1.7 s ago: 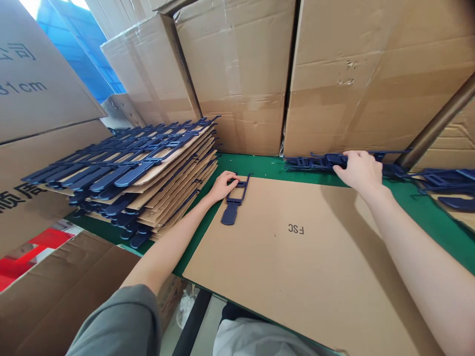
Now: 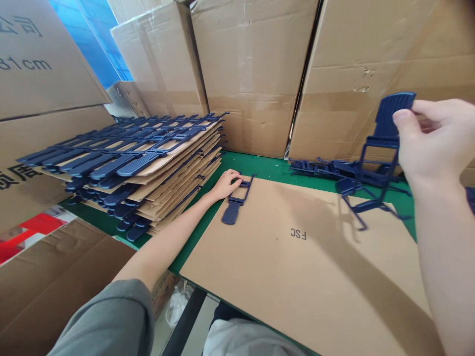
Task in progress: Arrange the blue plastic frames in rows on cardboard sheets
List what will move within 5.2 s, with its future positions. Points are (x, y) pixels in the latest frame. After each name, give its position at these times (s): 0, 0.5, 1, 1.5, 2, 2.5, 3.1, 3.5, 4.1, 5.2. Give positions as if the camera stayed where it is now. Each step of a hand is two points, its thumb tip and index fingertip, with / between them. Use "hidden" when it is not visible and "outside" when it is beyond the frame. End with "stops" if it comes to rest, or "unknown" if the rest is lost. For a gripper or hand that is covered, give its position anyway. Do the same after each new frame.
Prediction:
blue plastic frame with ribbed paddle: (382, 148) (329, 177) (280, 228) (277, 229) (261, 236) (259, 246) (238, 266) (236, 264) (219, 250) (218, 249)
blue plastic frame with ribbed paddle: (364, 201) (385, 206) stops
left hand: (241, 181)/(244, 181) (241, 181)/(244, 181) (241, 181)/(244, 182) (241, 181)/(244, 182) (241, 181)/(244, 182) (244, 193)/(247, 183) (244, 188)/(247, 182) (242, 186)/(246, 181) stops
right hand: (393, 118)/(396, 114) (329, 149)/(324, 145) (288, 204)/(270, 197) (286, 209)/(280, 213) (259, 214)/(255, 214) (252, 220)/(247, 223) (247, 231)/(232, 240) (243, 235)/(233, 240) (239, 231)/(231, 228) (238, 229)/(229, 225)

